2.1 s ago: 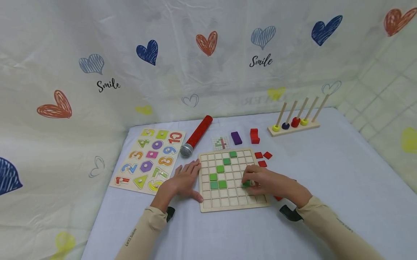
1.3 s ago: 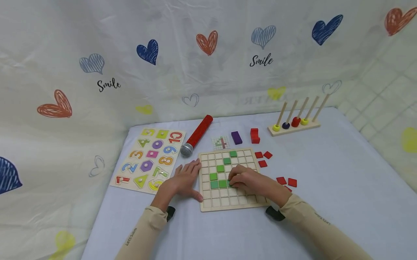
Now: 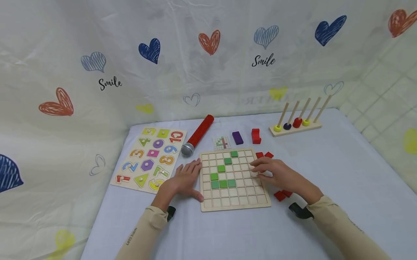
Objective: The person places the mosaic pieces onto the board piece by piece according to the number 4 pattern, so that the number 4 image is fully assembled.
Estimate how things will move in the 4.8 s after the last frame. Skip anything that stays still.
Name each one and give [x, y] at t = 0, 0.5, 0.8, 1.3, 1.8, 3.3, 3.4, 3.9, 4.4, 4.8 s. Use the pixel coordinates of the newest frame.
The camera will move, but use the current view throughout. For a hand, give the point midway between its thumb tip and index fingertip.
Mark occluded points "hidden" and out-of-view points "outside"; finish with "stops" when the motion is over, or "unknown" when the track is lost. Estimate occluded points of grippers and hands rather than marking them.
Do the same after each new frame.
red square mosaic tile: [263, 164] [263, 164] [263, 165] [262, 162] [255, 160] [235, 161] stops
right hand: [262, 177] [270, 170] [268, 169] [268, 165] [260, 164] [240, 163] [240, 163] [241, 164] [258, 160] [267, 158]

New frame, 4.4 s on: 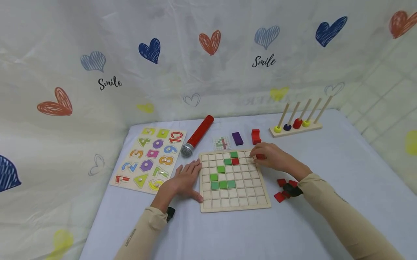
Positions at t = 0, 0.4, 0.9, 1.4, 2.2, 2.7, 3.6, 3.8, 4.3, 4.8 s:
red square mosaic tile: [260, 156] [260, 157] [260, 158] [256, 159] [242, 166] [235, 168] stops
right hand: [258, 161] [267, 159] [267, 161] [262, 163] [248, 170] [243, 172] [252, 167] [260, 165] [274, 161] [273, 161]

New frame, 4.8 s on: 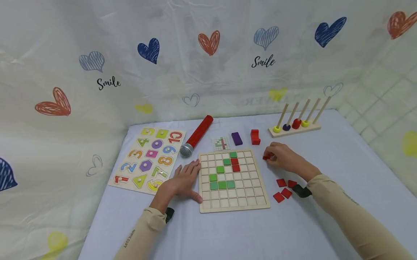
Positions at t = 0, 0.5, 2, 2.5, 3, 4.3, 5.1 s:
red square mosaic tile: [267, 157] [261, 162] [237, 176] stops
red square mosaic tile: [281, 183] [281, 183] hidden hidden hidden [268, 185] [241, 184]
right hand: [272, 161] [268, 165] [242, 181] [246, 185] [261, 187] [274, 190] [247, 188]

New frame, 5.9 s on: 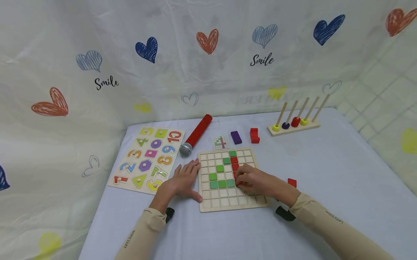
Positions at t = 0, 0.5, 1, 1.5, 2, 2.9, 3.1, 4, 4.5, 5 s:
red square mosaic tile: hidden hidden hidden [278, 195] [273, 192] [247, 192] [242, 191] stops
right hand: [244, 189] [249, 191] [263, 193] [281, 203] [278, 199] [253, 198] [249, 196] [254, 198] [270, 196] [290, 197]

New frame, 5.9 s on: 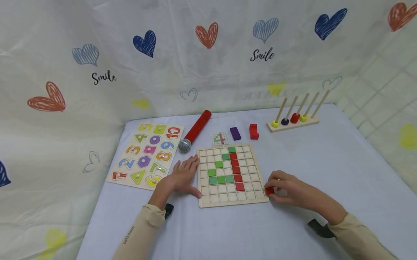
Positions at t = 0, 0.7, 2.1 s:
red square mosaic tile: [270, 191] [250, 192] [242, 195]
right hand: [274, 195] [254, 197] [258, 197]

